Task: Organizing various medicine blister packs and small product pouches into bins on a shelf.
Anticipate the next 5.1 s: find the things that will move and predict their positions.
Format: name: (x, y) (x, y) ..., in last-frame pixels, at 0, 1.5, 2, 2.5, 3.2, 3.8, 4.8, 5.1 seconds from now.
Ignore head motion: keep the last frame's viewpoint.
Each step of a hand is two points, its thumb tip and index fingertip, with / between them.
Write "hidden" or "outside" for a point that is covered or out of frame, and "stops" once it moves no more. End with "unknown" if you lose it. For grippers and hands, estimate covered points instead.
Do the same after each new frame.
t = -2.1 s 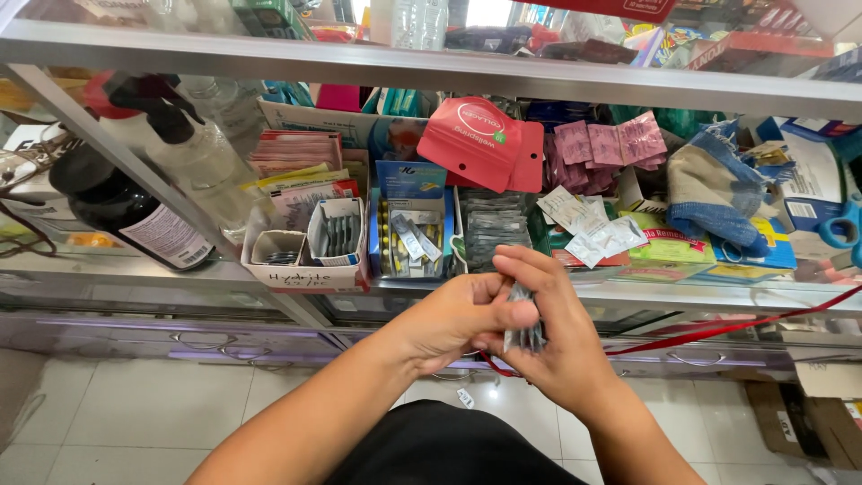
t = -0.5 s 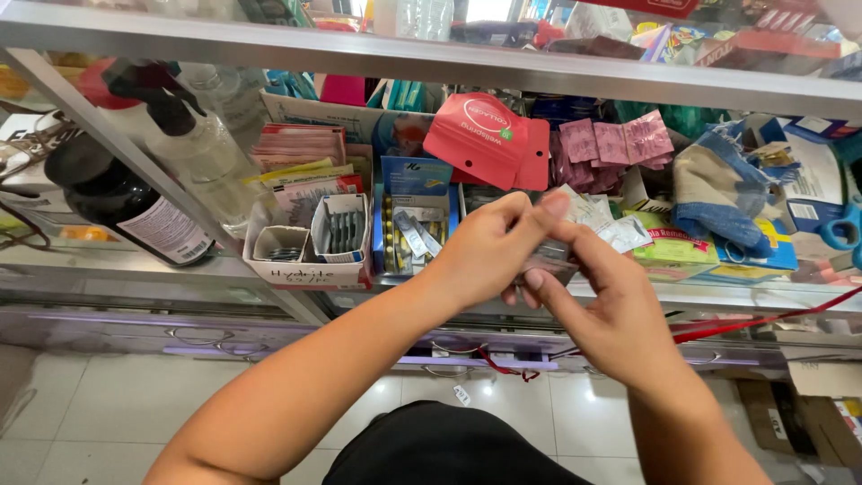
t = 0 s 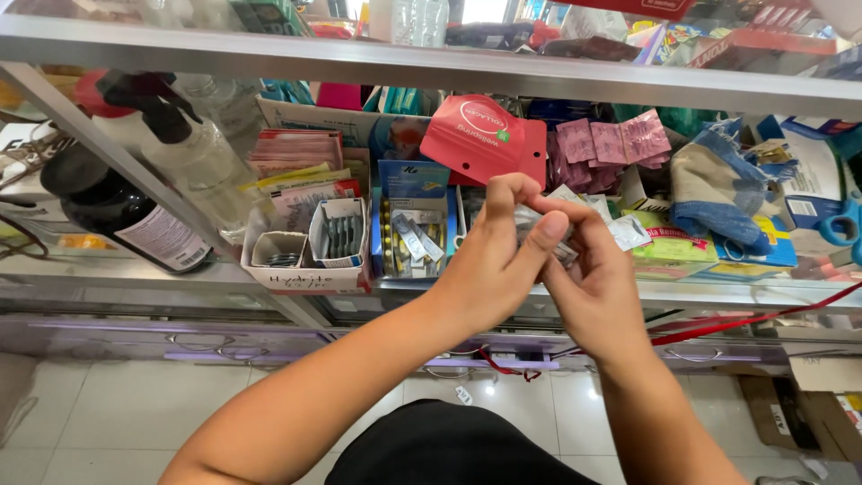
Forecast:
stack of silver blister packs: (545, 237) (512, 252) (498, 266) (492, 265) (506, 268) hidden hidden hidden
white foil medicine packet: (602, 240) (602, 240) (602, 240) (602, 240) (602, 240) (602, 240) (591, 266) (540, 278)
small bunch of foil medicine packets: (582, 213) (582, 213) (582, 213) (582, 213) (582, 213) (582, 213) (582, 213) (603, 235)
left hand: (558, 223)/(529, 190) (471, 302)/(493, 286) (459, 290)/(481, 270) (474, 293)/(487, 281) (495, 276)/(492, 273) (513, 282)/(513, 282) (554, 256)/(562, 250) (512, 276)/(537, 272)
right hand: (536, 250)/(542, 204) (527, 262)/(522, 235) (530, 286)/(505, 269) (518, 289)/(510, 270) (515, 283)/(514, 264) (547, 277)/(553, 266) (591, 258)/(585, 243) (587, 280)/(619, 231)

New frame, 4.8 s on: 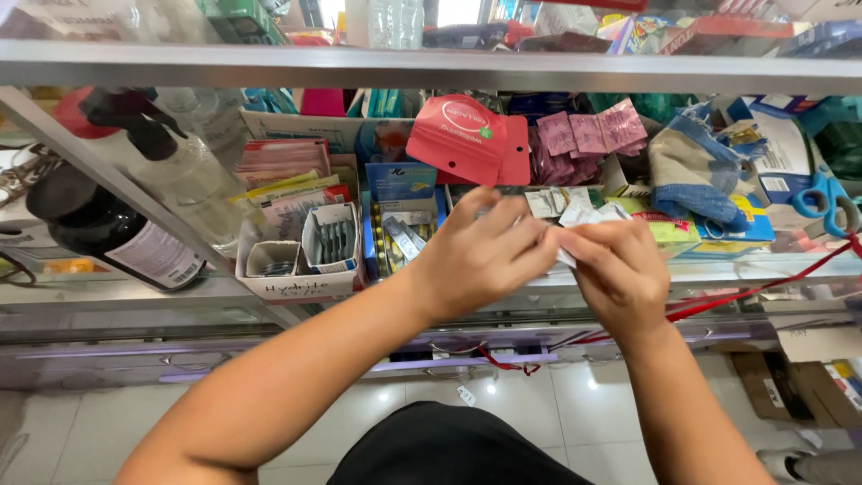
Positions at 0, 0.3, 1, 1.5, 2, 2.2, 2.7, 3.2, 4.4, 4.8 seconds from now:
white foil medicine packet: (566, 253) (519, 266) (534, 244) (530, 278) (533, 275) (533, 259) hidden hidden hidden hidden
small bunch of foil medicine packets: (582, 213) (576, 222) (596, 249) (532, 272) (532, 273) (540, 267) (545, 268) (521, 272) (516, 277) (518, 279)
left hand: (535, 248)/(542, 242) (496, 270)/(519, 264) (514, 256)/(516, 245) (530, 290)/(527, 273) (537, 292)/(517, 282) (529, 271)/(505, 258) (499, 269)/(498, 246) (470, 279)/(480, 261) (469, 280)/(486, 250) (490, 277)/(502, 251)
right hand: (572, 248)/(565, 234) (571, 270)/(598, 220) (618, 254)/(623, 245) (559, 280)/(560, 269) (556, 284)/(558, 274) (563, 274)/(566, 267) (550, 263)/(551, 240) (533, 271)/(531, 250) (527, 281)/(520, 267) (524, 281)/(523, 268)

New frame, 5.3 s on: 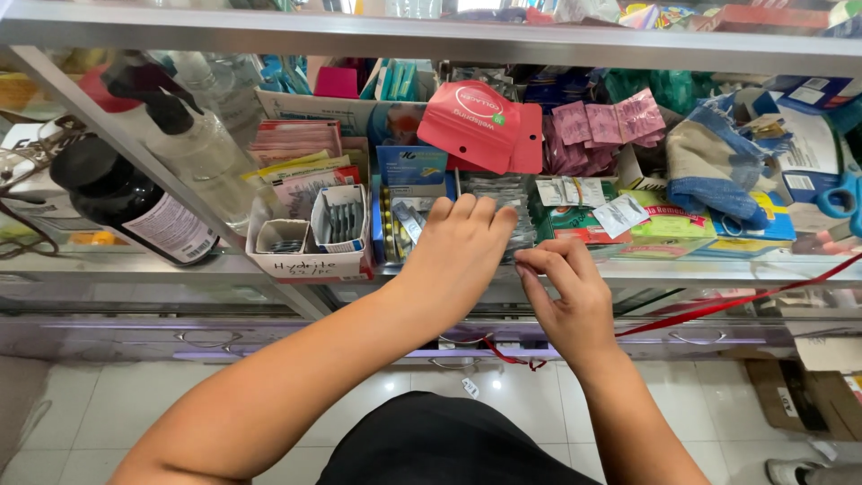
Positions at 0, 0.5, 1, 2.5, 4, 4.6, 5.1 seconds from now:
white square foil packet: (620, 216) (620, 216) (620, 216) (498, 248) hidden hidden hidden
rubber-banded bundle of blister packs: (570, 193) (570, 193) (570, 193) (570, 193) (575, 248) (591, 228) (571, 233)
left hand: (485, 247)/(502, 215) (486, 253)/(501, 235) (484, 263)/(496, 253) (457, 258)/(470, 252) (477, 235)/(494, 205) (472, 270)/(490, 246) (470, 279)/(488, 251)
right hand: (523, 269)/(524, 255) (518, 270)/(505, 253) (595, 252)/(599, 228) (521, 252)/(513, 238) (580, 255)/(576, 226) (595, 241)/(619, 226) (569, 246)/(588, 227)

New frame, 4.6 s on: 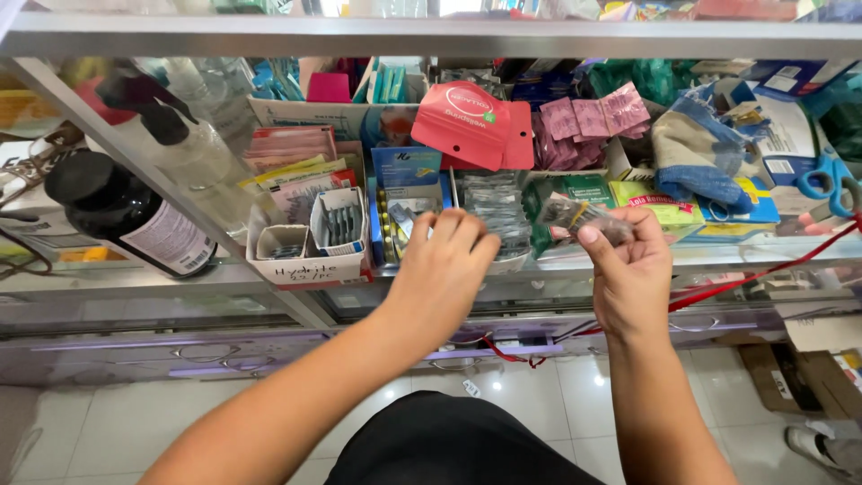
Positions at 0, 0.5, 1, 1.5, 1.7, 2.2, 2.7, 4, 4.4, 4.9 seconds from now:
rubber-banded bundle of blister packs: (585, 220) (565, 225) (541, 220) (522, 221) (510, 223) (517, 228) (499, 228) (504, 237) (504, 235) hidden
left hand: (470, 266)/(487, 242) (469, 275)/(485, 247) (464, 259)/(478, 237) (452, 264)/(474, 247) (446, 263)/(474, 250) (439, 262)/(470, 259) (442, 260)/(465, 259) (473, 242)/(481, 233) (465, 234)/(473, 223) (471, 244)/(490, 231)
right hand: (589, 233)/(611, 217) (564, 239)/(581, 219) (541, 234)/(563, 213) (525, 237)/(535, 206) (517, 236)/(524, 208) (511, 243)/(517, 219) (506, 243)/(499, 216) (504, 250)/(514, 239) (502, 268)/(507, 227) (524, 262)/(529, 247)

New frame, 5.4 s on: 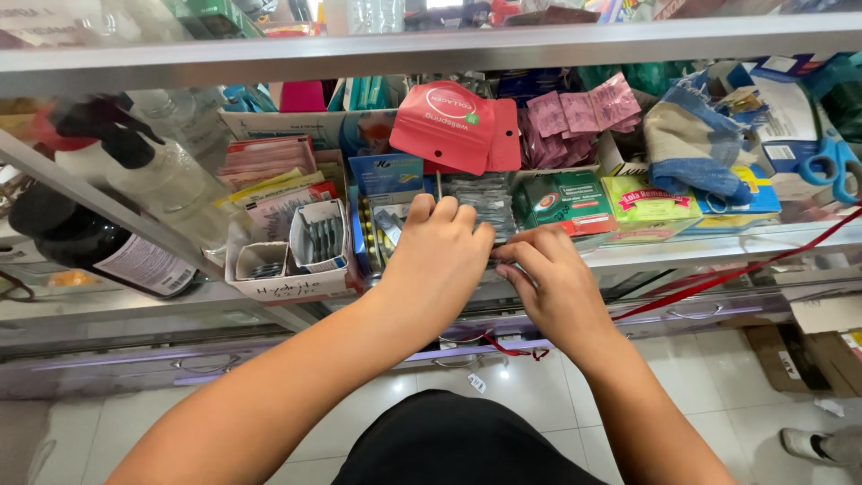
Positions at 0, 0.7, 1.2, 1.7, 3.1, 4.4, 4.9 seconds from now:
left hand: (461, 260)/(469, 245) (478, 277)/(480, 265) (471, 269)/(480, 252) (468, 272)/(482, 254) (458, 261)/(479, 240) (457, 270)/(474, 247) (467, 272)/(475, 257)
right hand: (501, 270)/(501, 253) (510, 274)/(511, 261) (505, 273)/(503, 249) (503, 274)/(507, 260) (512, 254)/(506, 242) (490, 278)/(492, 257) (496, 276)/(495, 256)

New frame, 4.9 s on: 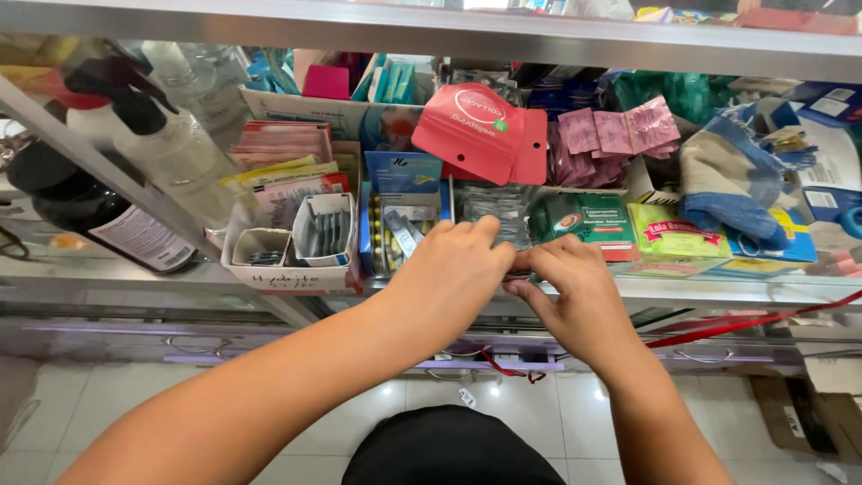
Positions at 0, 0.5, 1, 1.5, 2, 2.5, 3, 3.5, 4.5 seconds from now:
red collagen pouch: (467, 132) (467, 132) (467, 132) (467, 132) (467, 132) (471, 118) (548, 248) (516, 258) (520, 299)
red collagen pouch: (529, 148) (529, 148) (529, 148) (529, 148) (529, 148) (529, 148) (529, 148) (529, 148) (565, 169)
left hand: (483, 281)/(494, 265) (486, 274)/(489, 265) (469, 273)/(474, 269) (475, 279)/(475, 270) (468, 271)/(468, 262) (459, 195)/(456, 154) (478, 255)/(486, 241) (464, 292)/(457, 283) (472, 327)/(441, 277)
right hand: (513, 289)/(515, 267) (518, 283)/(521, 265) (511, 282)/(514, 270) (511, 280)/(516, 267) (516, 216)/(523, 193) (515, 163)/(511, 133) (594, 255)/(618, 245) (623, 241)/(610, 231) (679, 169)/(687, 175)

